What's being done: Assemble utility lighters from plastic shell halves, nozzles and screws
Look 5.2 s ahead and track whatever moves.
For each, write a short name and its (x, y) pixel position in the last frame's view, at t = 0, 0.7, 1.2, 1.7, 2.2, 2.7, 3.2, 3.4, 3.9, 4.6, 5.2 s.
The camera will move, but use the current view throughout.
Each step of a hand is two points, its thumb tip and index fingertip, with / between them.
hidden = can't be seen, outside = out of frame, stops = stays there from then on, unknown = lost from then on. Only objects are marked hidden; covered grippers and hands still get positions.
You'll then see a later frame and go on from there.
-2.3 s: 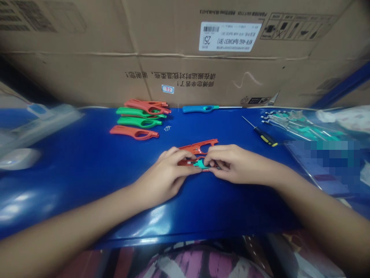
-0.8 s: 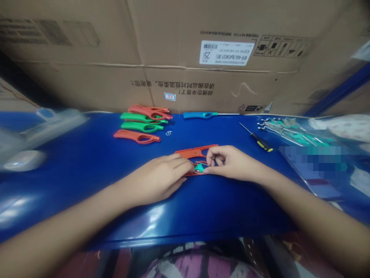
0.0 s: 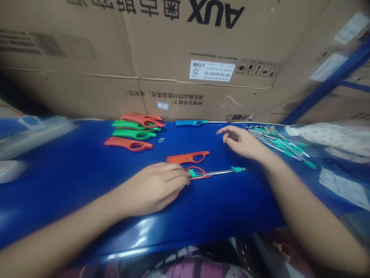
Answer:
red lighter shell half with green trigger: (193, 175) (187, 177) stops
small clear gas cylinder: hidden hidden hidden (192, 158) (181, 166) (185, 171) (176, 172) (177, 171) stops
metal nozzle tube with green collar: (227, 171) (226, 171) (227, 172) hidden hidden hidden (235, 170) stops
left hand: (181, 190)/(189, 187) (179, 184)/(181, 174) (177, 178)/(180, 171) (186, 173)/(193, 164) (181, 171)/(189, 162) (182, 176)/(189, 171) (181, 176)/(181, 175) (182, 176)/(182, 173) (183, 175)/(188, 173) stops
right hand: (225, 140)/(218, 136) (259, 139)/(257, 136) (259, 144)/(262, 142) (201, 170)/(200, 164) (192, 167)/(191, 168) (194, 161)/(196, 169) (192, 176)/(190, 176) (191, 173)/(193, 174) (188, 171)/(188, 173) stops

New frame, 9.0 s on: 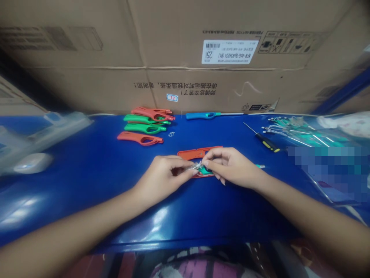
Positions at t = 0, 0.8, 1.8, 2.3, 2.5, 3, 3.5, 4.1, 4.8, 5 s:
small clear gas cylinder: (194, 167) (191, 170) (193, 169) (192, 167) (193, 168) (187, 167) (186, 175) stops
left hand: (196, 171)/(198, 171) (197, 172)/(200, 171) (198, 174)/(202, 171) (197, 171)/(199, 169) (196, 171)/(198, 171) (193, 172)/(195, 167) (189, 178)/(192, 176) (186, 176)/(189, 175) (187, 174)/(187, 174) (185, 174)/(186, 174)
right hand: (202, 164)/(205, 166) (202, 166)/(204, 169) (202, 165)/(204, 170) (201, 161)/(204, 166) (200, 164)/(204, 168) (206, 158)/(205, 163) (209, 161)/(206, 163) (202, 177)/(195, 169) stops

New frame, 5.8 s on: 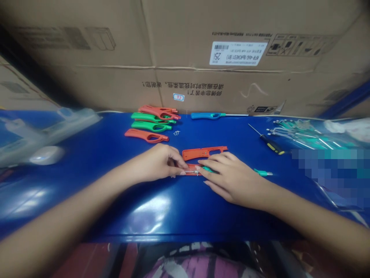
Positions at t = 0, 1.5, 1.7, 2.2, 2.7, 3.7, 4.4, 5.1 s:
red lighter shell half with green trigger: (195, 169) (204, 167) (204, 167) (204, 166) (204, 166) (204, 167) stops
red lighter cover shell half: (203, 152) (203, 152) (203, 152) (203, 152) (203, 152) (203, 152) (204, 153) (207, 144)
metal nozzle tube with green collar: (260, 172) hidden hidden hidden hidden hidden (230, 170) (232, 166)
left hand: (184, 173)/(189, 171) (197, 173)/(206, 172) (198, 173)/(208, 173) (195, 172)/(209, 173) (193, 173)/(208, 173) (196, 173)/(206, 172) (179, 171)/(182, 170) (192, 161)/(196, 148)
right hand: (207, 182)/(198, 172) (216, 170)/(215, 173) (216, 172)/(215, 172) (219, 169)/(217, 171) (217, 170)/(217, 171) (222, 163)/(220, 163) (225, 156)/(219, 152) (224, 144)/(223, 146)

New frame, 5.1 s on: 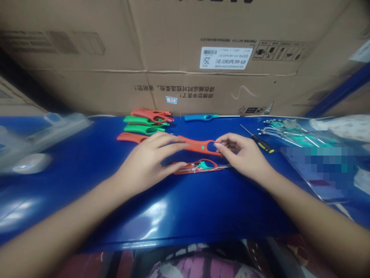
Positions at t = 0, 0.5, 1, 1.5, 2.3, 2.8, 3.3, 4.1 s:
red lighter cover shell half: (197, 146) (196, 160) (193, 166) (193, 166) (193, 166) (195, 167) (193, 158) (195, 166)
metal nozzle tube with green collar: (224, 166) (239, 164) (254, 163) (253, 163) (252, 163) (256, 162) (254, 160) (250, 156)
left hand: (185, 163)/(189, 150) (186, 166)/(190, 153) (182, 174)/(186, 167) (182, 174)/(185, 168) (182, 173)/(184, 163) (188, 171)/(189, 166) (182, 164)/(183, 160) (191, 175)/(194, 163)
right hand: (215, 145)/(215, 147) (206, 168)/(201, 156) (206, 172)/(199, 162) (205, 173)/(200, 162) (204, 172)/(198, 158) (206, 169)/(205, 167) (212, 160)/(216, 157) (205, 174)/(198, 162)

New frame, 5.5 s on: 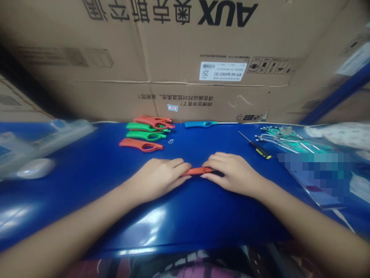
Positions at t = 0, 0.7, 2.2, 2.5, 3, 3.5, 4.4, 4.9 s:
red lighter shell half with green trigger: (194, 173) (188, 166) (188, 170) (190, 164) (189, 167) (190, 168) (199, 176) (197, 177)
red lighter cover shell half: (194, 170) (188, 163) (188, 167) (191, 160) (190, 163) (190, 164) (199, 172) (198, 173)
metal nozzle tube with green collar: hidden hidden (243, 158) (238, 160) (232, 163) (236, 164) (232, 168) (223, 168)
black and yellow screwdriver: (257, 148) (257, 148) (257, 148) (257, 148) (256, 146) (255, 145) (200, 126) (179, 127)
left hand: (188, 176)/(187, 172) (185, 170)/(185, 165) (189, 174)/(191, 167) (186, 168)/(186, 157) (181, 168)/(186, 160) (182, 169)/(186, 161) (187, 180)/(195, 170) (186, 183)/(194, 172)
right hand: (204, 175)/(204, 170) (213, 163)/(210, 160) (210, 168)/(208, 168) (219, 159)/(217, 158) (239, 151)/(230, 147) (258, 153)/(256, 146) (199, 120)/(203, 121) (179, 119)/(185, 119)

